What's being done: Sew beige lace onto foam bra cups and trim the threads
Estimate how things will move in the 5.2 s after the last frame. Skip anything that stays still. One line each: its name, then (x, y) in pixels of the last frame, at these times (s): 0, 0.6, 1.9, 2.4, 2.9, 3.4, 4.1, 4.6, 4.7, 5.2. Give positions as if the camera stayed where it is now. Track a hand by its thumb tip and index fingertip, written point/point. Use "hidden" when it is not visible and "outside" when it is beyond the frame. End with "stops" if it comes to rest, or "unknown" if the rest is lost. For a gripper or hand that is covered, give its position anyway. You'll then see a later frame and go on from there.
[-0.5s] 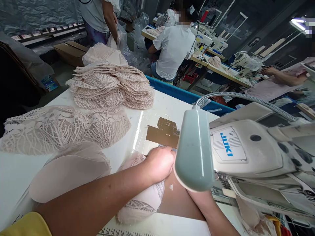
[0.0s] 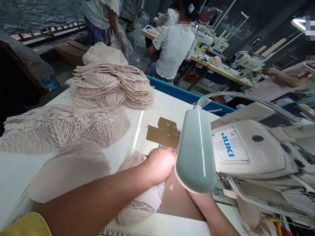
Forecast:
left hand: (171, 158)/(169, 163) (170, 158)/(170, 163) (170, 158)/(170, 163) (172, 159)/(170, 163) (170, 158)/(170, 164) (171, 158)/(170, 163) (176, 159)/(172, 165) (173, 157)/(175, 160) (172, 158)/(175, 161) (169, 183)/(172, 175)
right hand: (182, 165)/(176, 160) (181, 166)/(176, 160) (181, 166)/(176, 160) (182, 165)/(176, 160) (181, 165)/(177, 159) (182, 166)/(176, 160) (182, 161)/(177, 158) (193, 167)/(187, 166) (197, 167)/(190, 165) (198, 173)/(191, 172)

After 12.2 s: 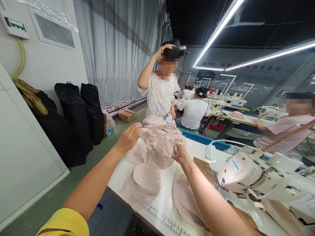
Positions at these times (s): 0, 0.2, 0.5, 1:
beige lace panels: (159, 138) (156, 145) (153, 155) (151, 155)

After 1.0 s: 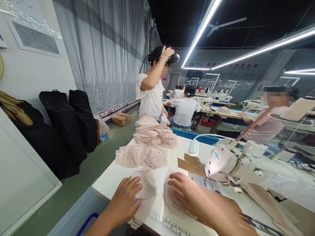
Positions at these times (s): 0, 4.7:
left hand: (137, 198)/(141, 186) outside
right hand: (175, 191)/(167, 188) outside

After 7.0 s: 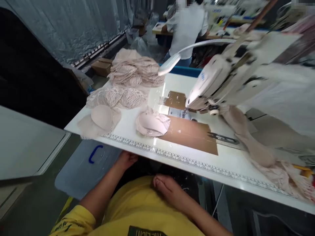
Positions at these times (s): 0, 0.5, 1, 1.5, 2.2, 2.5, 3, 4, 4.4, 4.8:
black thread snips: (223, 138) (223, 138) (223, 138) (223, 138) (223, 138) (223, 138) (223, 138) (216, 165) (144, 184) (146, 182)
small metal bobbin case: hidden (151, 179) (152, 180) (152, 181) (143, 185) (145, 195) (135, 205) (118, 203) (118, 205) (119, 195)
left hand: (138, 146)/(135, 149) (145, 175)/(148, 178) (151, 177)/(154, 174) (152, 181)/(152, 177) (143, 179)/(146, 182) (142, 190)/(148, 191) (130, 206)/(140, 201) (112, 205)/(123, 198) (112, 205)/(123, 198) (115, 197)/(124, 190)
right hand: (155, 180)/(157, 190) (150, 182)/(149, 170) (149, 186)/(147, 170) (153, 175)/(154, 180) (159, 168)/(159, 173) (156, 166)/(157, 170) (169, 192)/(162, 181) (213, 173)/(200, 156) (146, 188)/(141, 176) (149, 187)/(145, 182)

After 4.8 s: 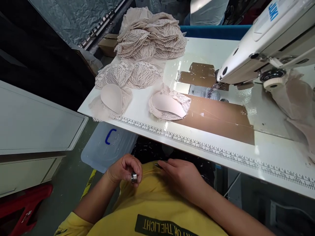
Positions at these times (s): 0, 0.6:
black thread snips: (161, 167) (260, 141)
small metal bobbin case: (134, 177) (167, 163)
left hand: (130, 178)/(138, 172) (165, 167)/(167, 160)
right hand: (164, 172)/(159, 166) (190, 172)/(185, 163)

